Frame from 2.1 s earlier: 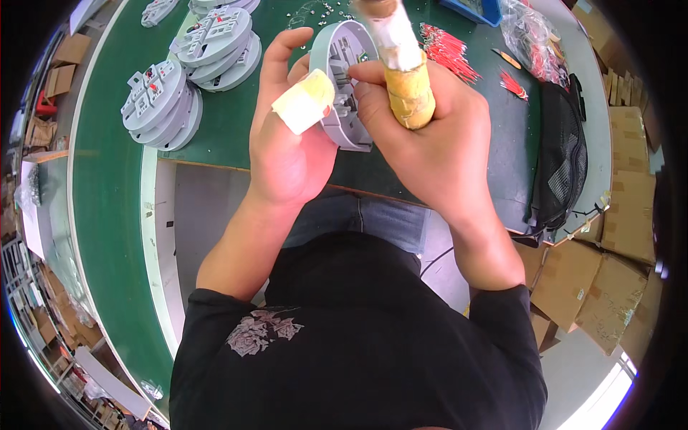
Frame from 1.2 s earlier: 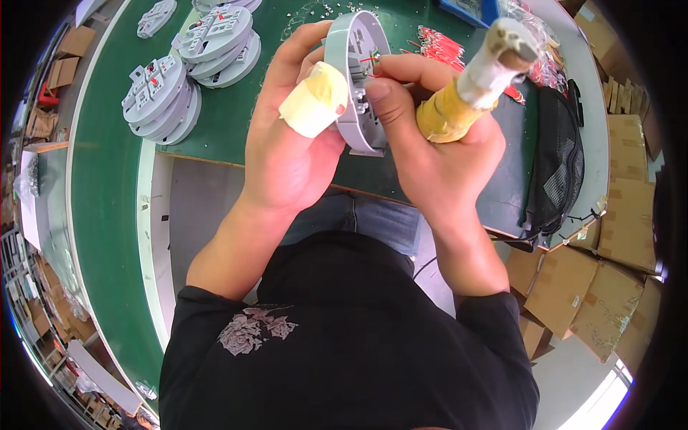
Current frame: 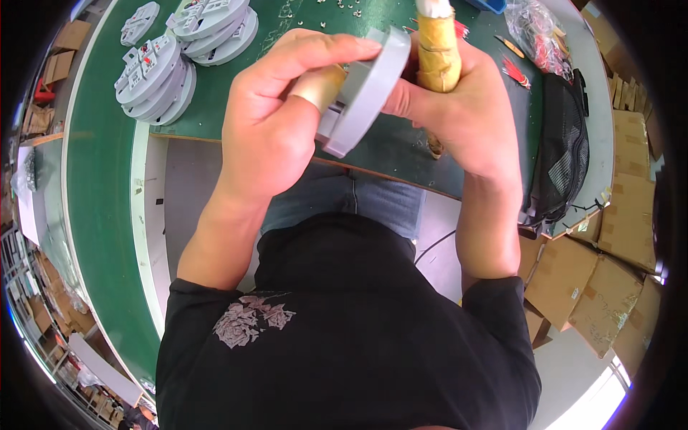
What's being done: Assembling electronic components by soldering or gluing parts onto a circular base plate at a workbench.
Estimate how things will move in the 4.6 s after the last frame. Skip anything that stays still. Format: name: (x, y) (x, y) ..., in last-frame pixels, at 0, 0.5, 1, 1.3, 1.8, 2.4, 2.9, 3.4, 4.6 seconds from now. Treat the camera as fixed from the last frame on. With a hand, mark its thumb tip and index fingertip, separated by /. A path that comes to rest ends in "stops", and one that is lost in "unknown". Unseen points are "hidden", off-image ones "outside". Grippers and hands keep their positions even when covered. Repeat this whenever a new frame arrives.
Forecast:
yellow tape-wrapped hand tool: (439, 62) (492, 56) (462, 52) (480, 43) (482, 41) (468, 46) (453, 56) (451, 20) (523, 23)
round grey plastic base plate: (363, 92) (76, 131) (70, 188) (71, 223) stops
round grey plastic base plate: (140, 24) (140, 24) (140, 24) (120, 38) (62, 110) (365, 44) (361, 57) (375, 50) (355, 4)
left hand: (318, 86)/(365, 51) (55, 156)/(50, 130) (96, 104)/(80, 96) (145, 55)/(135, 29) (47, 129)/(51, 112) (369, 42)/outside (370, 53)/(369, 7) (403, 45)/outside (350, 47)/(353, 16)
right hand: (370, 85)/(384, 66) (459, 56)/(464, 52) (454, 59)/(466, 56) (469, 48)/(482, 51) (458, 47)/(462, 41) (416, 54)/(415, 41) (420, 48)/(424, 30) (417, 55)/outside outside

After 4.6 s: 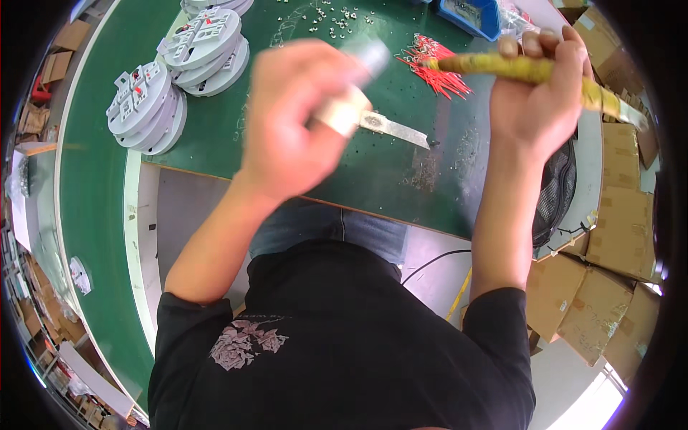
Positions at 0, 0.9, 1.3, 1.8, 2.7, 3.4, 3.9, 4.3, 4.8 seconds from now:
yellow tape-wrapped hand tool: (532, 72) (448, 14) (478, 40) (467, 59) (474, 71) (463, 67) (453, 64) (459, 69) (390, 116)
round grey plastic base plate: (360, 64) (340, 114) (316, 114) stops
left hand: (351, 101)/(356, 69) (321, 101)/(324, 89) (326, 66)/(333, 47) (318, 73)/(328, 57) (321, 61)/(328, 50) (315, 63)/(325, 48) (311, 68)/(316, 51) (315, 68)/(319, 52) (318, 69)/(321, 56)
right hand: (570, 43)/(568, 31) outside (531, 3)/outside (543, 34)/(537, 21) (580, 70)/(579, 61) (564, 59)/(571, 51) (547, 53)/(544, 39) (558, 64)/(556, 50) (468, 219)/(462, 161)

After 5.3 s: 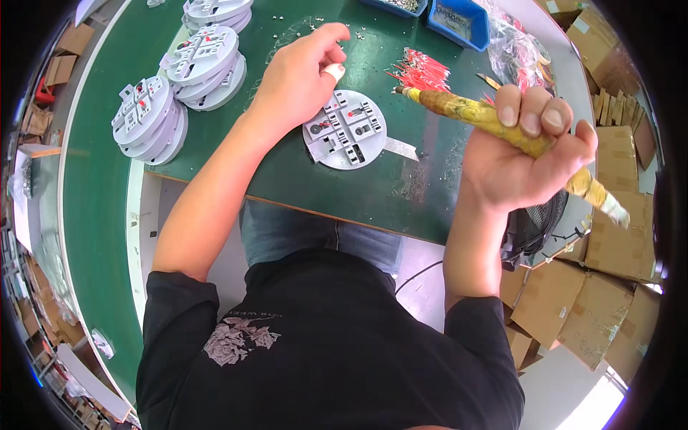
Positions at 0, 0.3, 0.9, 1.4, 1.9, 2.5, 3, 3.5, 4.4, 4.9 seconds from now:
yellow tape-wrapped hand tool: (514, 131) (523, 133) (515, 132) (499, 126) (508, 135) (491, 130) (482, 108) (491, 139) (471, 161) (459, 164)
round grey plastic base plate: (345, 129) (345, 129) (345, 129) (345, 129) (370, 136) (379, 141) (374, 143) (372, 164) (389, 153) (387, 153)
left hand: (339, 70)/(341, 44) (381, 91)/(385, 52) (303, 86)/(310, 58) (365, 119)/(376, 78) (381, 172)/(392, 96) (394, 182)/(397, 109) (391, 178)/(388, 99) (297, 137)/(364, 83) (358, 152)/(367, 71) (362, 166)/(362, 73)
right hand: (589, 170)/(588, 136) (603, 165)/(602, 137) (604, 165)/(599, 134) (599, 141)/(592, 124) (595, 141)/(573, 106) (545, 123)/(465, 75) (441, 80)/(420, 67) (431, 114)/(421, 119) (403, 144)/(405, 119) (401, 147)/(397, 125)

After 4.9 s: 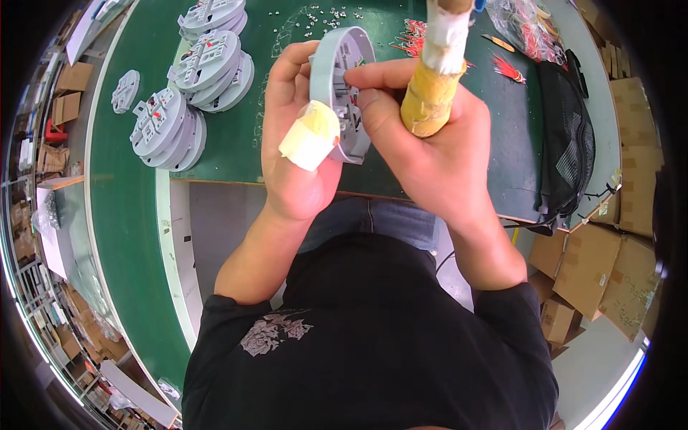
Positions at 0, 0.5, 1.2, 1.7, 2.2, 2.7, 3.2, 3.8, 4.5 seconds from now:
yellow tape-wrapped hand tool: (429, 99) (441, 104) (446, 109) (416, 94) (383, 138) (397, 143) (436, 46) (475, 36) (476, 54)
round grey plastic base plate: (343, 95) (342, 97) (347, 106) (348, 134) (275, 116) (299, 124) (103, 219) (105, 228) (113, 262)
round grey plastic base plate: (126, 91) (126, 91) (126, 91) (126, 91) (126, 91) (126, 91) (126, 91) (118, 149) (251, 86)
short red wire: hidden (358, 75) (361, 96) hidden hidden hidden hidden hidden hidden
left hand: (321, 110)/(318, 41) (334, 113)/(313, 33) (332, 138)/(324, 46) (315, 129)/(332, 73) (264, 123)/(240, 76) (278, 131)/(301, 120) (94, 215)/(91, 204) (114, 157)/(107, 147) (220, 100)/(193, 57)
right hand: (367, 94)/(357, 76) (367, 91)/(373, 71) (369, 103)/(373, 85) (356, 117)/(367, 105) (367, 146)/(386, 138) (399, 137)/(410, 126) (434, 57)/(441, 52) (440, 40)/(445, 42) (419, 65)/(417, 53)

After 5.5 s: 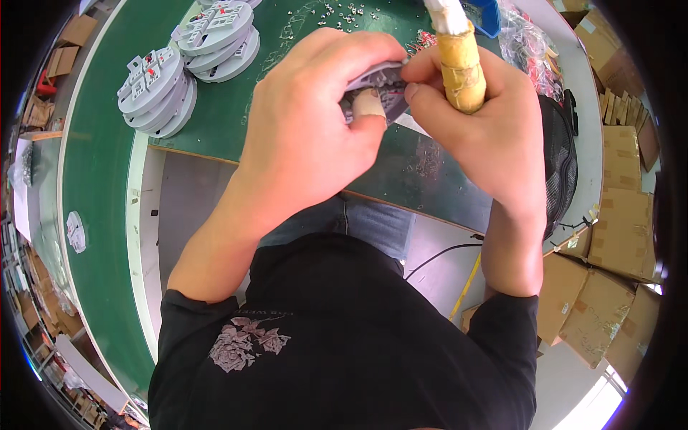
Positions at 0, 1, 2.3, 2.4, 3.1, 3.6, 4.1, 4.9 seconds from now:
yellow tape-wrapped hand tool: (461, 75) (391, 155) (483, 38) (486, 43) (517, 83) (502, 68) (441, 39) (500, 92)
round grey plastic base plate: (374, 95) (359, 115) (370, 105) (369, 104) (365, 101) (373, 108) (385, 118) (335, 78)
short red wire: (399, 83) hidden hidden hidden hidden hidden hidden (347, 38)
left hand: (372, 95)/(388, 51) (364, 88)/(364, 65) (356, 72)/(356, 48) (357, 77)/(358, 50) (388, 113)/(385, 52) (384, 139)/(391, 68) (380, 141)/(382, 71) (277, 56)/(335, 25)
right hand: (416, 90)/(415, 76) (409, 123)/(398, 100) (539, 9)/outside (545, 14)/outside (587, 65)/(550, 26) (566, 57)/(504, 24) (417, 30)/(404, 63) (469, 66)/(442, 63)

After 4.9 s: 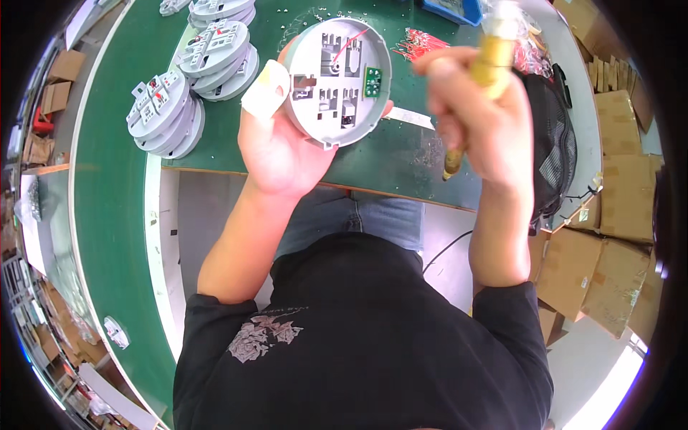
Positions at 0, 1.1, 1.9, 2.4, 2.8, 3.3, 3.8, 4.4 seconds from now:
yellow tape-wrapped hand tool: (489, 75) (416, 76) (406, 69) (374, 123) (399, 87) (379, 111) (382, 151) (461, 60)
round grey plastic base plate: (337, 82) (336, 95) (343, 96) (339, 92) (344, 124) (329, 150) (305, 119) (87, 184)
short red wire: (347, 44) (342, 65) hidden hidden hidden hidden hidden hidden
left hand: (289, 66)/(333, 33) (280, 112)/(319, 44) (324, 117)/(318, 44) (297, 108)/(313, 44) (299, 108)/(340, 70) (301, 136)/(323, 93) (274, 123)/(273, 86) (74, 184)/(75, 170)
right hand: (458, 56)/(434, 56) (352, 79)/(351, 69) (362, 88)/(360, 70) (349, 95)/(355, 75) (356, 109)/(361, 98) (344, 135)/(352, 120) (379, 162)/(393, 152) (444, 69)/(459, 71)

